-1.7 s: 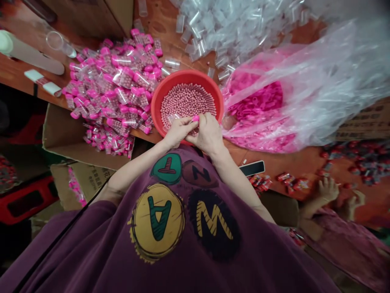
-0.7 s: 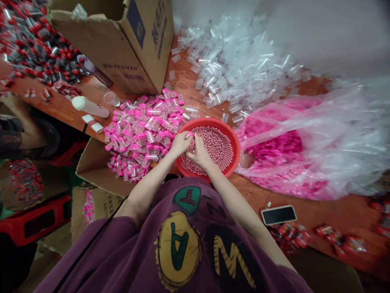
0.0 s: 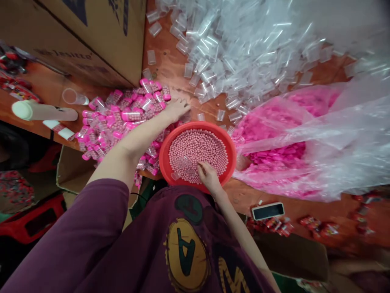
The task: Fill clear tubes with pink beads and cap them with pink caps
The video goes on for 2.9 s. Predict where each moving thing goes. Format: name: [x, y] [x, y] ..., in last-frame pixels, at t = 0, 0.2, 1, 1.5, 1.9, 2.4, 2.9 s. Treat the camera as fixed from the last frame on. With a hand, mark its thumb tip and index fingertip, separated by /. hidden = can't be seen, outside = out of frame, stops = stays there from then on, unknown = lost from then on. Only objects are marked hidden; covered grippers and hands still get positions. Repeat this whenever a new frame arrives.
bunch of empty clear tubes: hidden hidden [205, 93] [200, 87] [200, 88] [199, 87] [189, 88]
small bunch of empty clear tubes: hidden hidden [204, 121] [192, 129] [203, 116] [200, 117] [219, 114]
left hand: [180, 113]/[189, 109] [182, 109]/[191, 103] [192, 103]/[204, 100] [197, 101]/[205, 88] [195, 101]/[202, 87] [190, 105]/[201, 88] [185, 99]/[190, 83]
right hand: [198, 166]/[194, 163] [208, 149]/[203, 146] [201, 125]/[199, 118] [187, 133]/[179, 128] [204, 118]/[200, 113] [201, 117]/[198, 116] [212, 121]/[211, 111]

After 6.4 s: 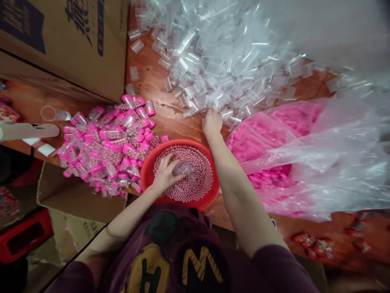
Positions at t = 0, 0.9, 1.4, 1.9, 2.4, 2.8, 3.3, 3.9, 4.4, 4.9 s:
bunch of empty clear tubes: [182, 169] [180, 195] [180, 195] [180, 195] hidden hidden hidden hidden hidden hidden
clear plastic tube: hidden hidden [177, 158] [187, 179] [183, 194] [175, 195] [182, 197] [186, 192] stops
pink cap: hidden hidden hidden hidden hidden hidden [226, 169] [188, 187] [192, 195] [190, 192]
left hand: [183, 173]/[181, 163] [181, 186]/[185, 181] [167, 172]/[167, 167] [174, 180]/[179, 172] [179, 193]/[186, 188] [178, 188]/[177, 188] [185, 192]/[183, 191] [188, 191]/[187, 186] [193, 204]/[195, 189] [186, 207]/[191, 191]
right hand: [205, 118]/[206, 112] [190, 158]/[184, 156] [171, 162]/[172, 153] [182, 186]/[183, 169] [181, 201]/[184, 194] [195, 191]/[195, 186] [223, 168]/[224, 167] [193, 193]/[190, 184] [196, 198]/[191, 193] [193, 194]/[188, 188]

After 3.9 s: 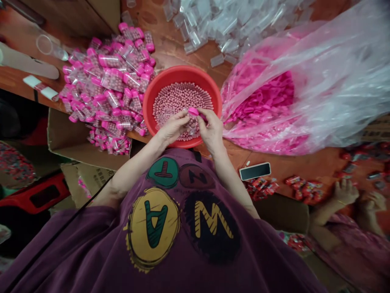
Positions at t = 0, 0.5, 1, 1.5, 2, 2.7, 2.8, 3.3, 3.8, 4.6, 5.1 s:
clear plastic tube: [191, 119] [192, 118] [191, 113] [187, 107] [183, 106] [185, 109] [185, 110] [185, 112] [186, 115] stops
pink cap: [193, 112] [197, 115] [195, 109] [192, 103] [187, 100] [189, 105] [189, 106] [188, 108] [189, 111] stops
left hand: [193, 115]/[193, 114] [198, 115]/[200, 114] [192, 109]/[197, 113] [189, 101]/[194, 103] [187, 103]/[187, 98] [190, 105]/[187, 101] [189, 106]/[187, 102] [189, 109]/[188, 105] [190, 112]/[188, 108] [190, 120]/[191, 111] [192, 121]/[192, 113]
right hand: [198, 116]/[196, 109] [201, 116]/[196, 113] [198, 114]/[193, 109] [197, 108]/[192, 102] [191, 104]/[185, 98] [192, 109]/[186, 102] [192, 110]/[186, 103] [191, 110]/[186, 105] [192, 115]/[186, 110] [191, 113]/[185, 109] [192, 115]/[186, 112]

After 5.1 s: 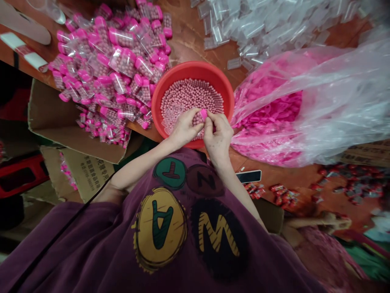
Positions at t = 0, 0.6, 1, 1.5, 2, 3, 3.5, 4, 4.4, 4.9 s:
clear plastic tube: [199, 118] [194, 118] [196, 119] [194, 124] [192, 126] hidden hidden hidden hidden hidden
pink cap: [204, 114] [199, 113] [202, 115] [201, 121] [194, 121] hidden hidden hidden hidden hidden
clear plastic tube: hidden hidden hidden hidden hidden [183, 107] [182, 111] [192, 94] [179, 104] [195, 104]
right hand: [208, 117]/[200, 113] [203, 121]/[195, 112] [200, 121]/[201, 112] [202, 121]/[200, 121] [190, 134]/[191, 114] [181, 108]/[178, 104] [182, 115]/[182, 107] [192, 100]/[188, 102] [178, 109]/[177, 100] [201, 106]/[196, 102]

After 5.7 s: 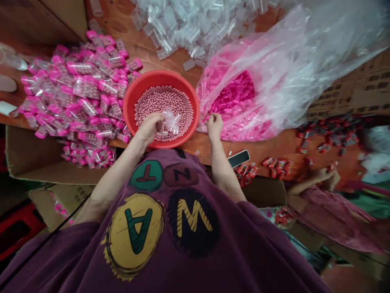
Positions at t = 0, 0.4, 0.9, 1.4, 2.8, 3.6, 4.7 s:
clear plastic tube: [160, 125] [165, 121] [172, 112] [167, 113] [168, 121] [95, 81] hidden
pink cap: hidden [208, 118] [175, 106] [172, 108] [169, 115] [89, 79] hidden
left hand: [164, 119]/[164, 119] [170, 116]/[171, 114] [175, 117]/[178, 108] [173, 110]/[173, 106] [171, 115]/[171, 115] [122, 84]/[111, 78] [154, 131]/[156, 123]
right hand: [209, 115]/[204, 112] [206, 119]/[206, 116] [179, 111]/[174, 105] [175, 109]/[170, 107] [165, 128]/[166, 112] [174, 111]/[167, 111] [157, 114]/[154, 111]

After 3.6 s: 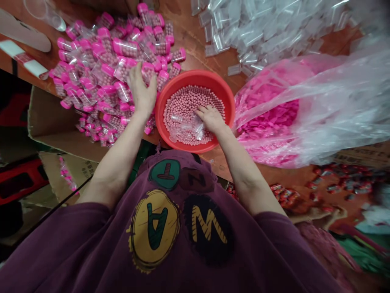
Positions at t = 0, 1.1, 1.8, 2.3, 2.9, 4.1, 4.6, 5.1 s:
clear plastic tube: hidden [186, 111] [197, 116] [194, 126] [199, 127] [196, 129] [215, 129] [204, 123]
pink cap: hidden hidden hidden hidden hidden hidden [243, 124] [213, 117]
left hand: [162, 77]/[152, 67] [177, 131]/[181, 123] [193, 128]/[201, 113] [205, 111]/[201, 127] [210, 113]/[199, 130] [205, 127]/[199, 132] [223, 137]/[220, 126] [214, 129]/[210, 121]
right hand: [202, 115]/[194, 113] [184, 113]/[181, 109] [202, 118]/[196, 113] [205, 124]/[200, 122] [204, 133]/[200, 127] [241, 120]/[241, 120] [237, 131]/[243, 125] [214, 131]/[212, 123]

